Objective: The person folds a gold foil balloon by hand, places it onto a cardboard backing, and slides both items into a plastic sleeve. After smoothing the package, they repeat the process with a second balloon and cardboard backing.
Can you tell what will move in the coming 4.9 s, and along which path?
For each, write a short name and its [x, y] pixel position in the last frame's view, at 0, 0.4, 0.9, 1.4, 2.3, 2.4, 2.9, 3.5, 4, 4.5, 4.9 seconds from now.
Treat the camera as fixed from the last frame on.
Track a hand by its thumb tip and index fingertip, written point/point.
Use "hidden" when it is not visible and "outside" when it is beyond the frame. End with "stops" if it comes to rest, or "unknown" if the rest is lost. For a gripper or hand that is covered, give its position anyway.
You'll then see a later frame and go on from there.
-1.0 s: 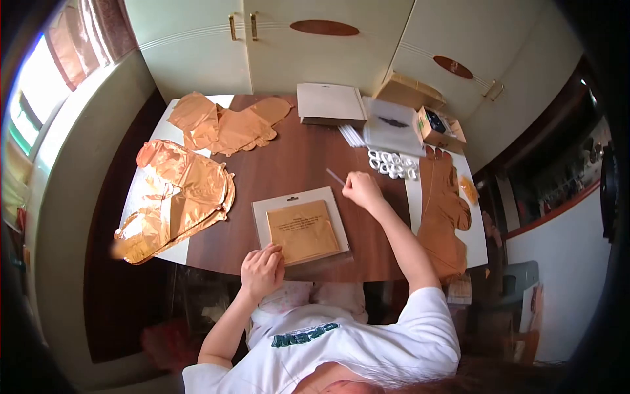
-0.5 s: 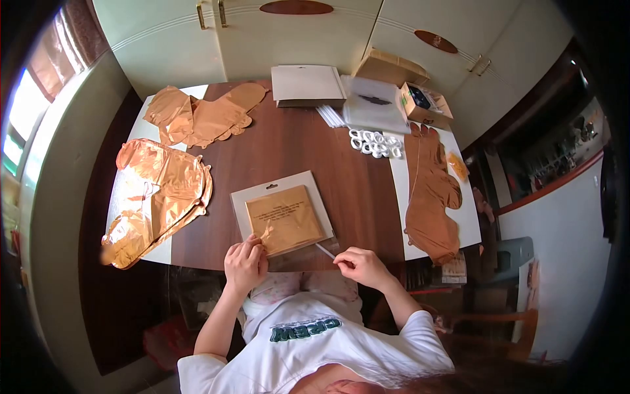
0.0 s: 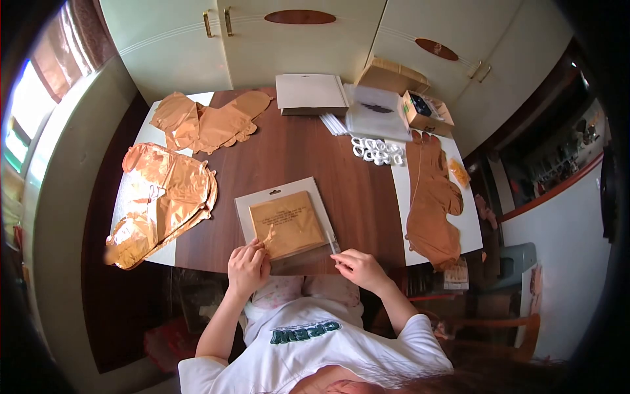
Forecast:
thin white plastic straw: [332, 245] [325, 223] [325, 221] [325, 218] [323, 217] [322, 217] [323, 216] [328, 213] [328, 213] [328, 213] hidden
left hand: [265, 256]/[264, 253] [265, 256]/[264, 253] [265, 255]/[265, 252] [265, 255]/[265, 252] [265, 257]/[265, 252] [264, 259]/[263, 252] [260, 264]/[259, 253] [258, 254]/[265, 241] [260, 256]/[263, 247] [261, 268]/[264, 260] [274, 269]/[276, 248]
right hand: [336, 267]/[333, 258] [331, 252]/[327, 244] [331, 245]/[326, 240] [334, 240]/[326, 239] [331, 242]/[328, 238] [332, 241]/[328, 237] [329, 239]/[328, 238] [268, 267]/[272, 263] [283, 267]/[287, 264] [421, 240]/[421, 240] [333, 246]/[329, 232]

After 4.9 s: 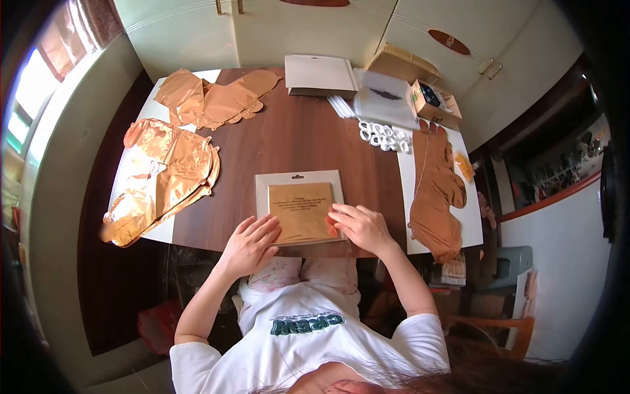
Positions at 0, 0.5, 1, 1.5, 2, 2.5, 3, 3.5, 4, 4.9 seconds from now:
clear plastic sleeve with folded gold balloon and card: [300, 211] [299, 209] [299, 212] [299, 212] [299, 212] [299, 211] [297, 210] [297, 210] [299, 207] [295, 226]
thin white plastic straw: hidden hidden hidden [337, 216] [339, 217] [338, 215] [336, 211] [336, 212] [338, 214] [334, 244]
left hand: [275, 250]/[278, 228] [276, 239]/[277, 221] [270, 246]/[269, 241] [264, 262]/[267, 246] [263, 248]/[259, 247] [263, 242]/[260, 245] [257, 238]/[259, 232] [304, 263]/[304, 243] [309, 265]/[310, 240] [242, 254]/[246, 258]
right hand: [336, 229]/[333, 214] [327, 238]/[321, 204] [329, 238]/[328, 219] [338, 255]/[337, 240] [333, 248]/[336, 240] [330, 240]/[335, 234] [331, 234]/[335, 223] [329, 236]/[336, 223] [336, 229]/[338, 218] [333, 270]/[336, 271]

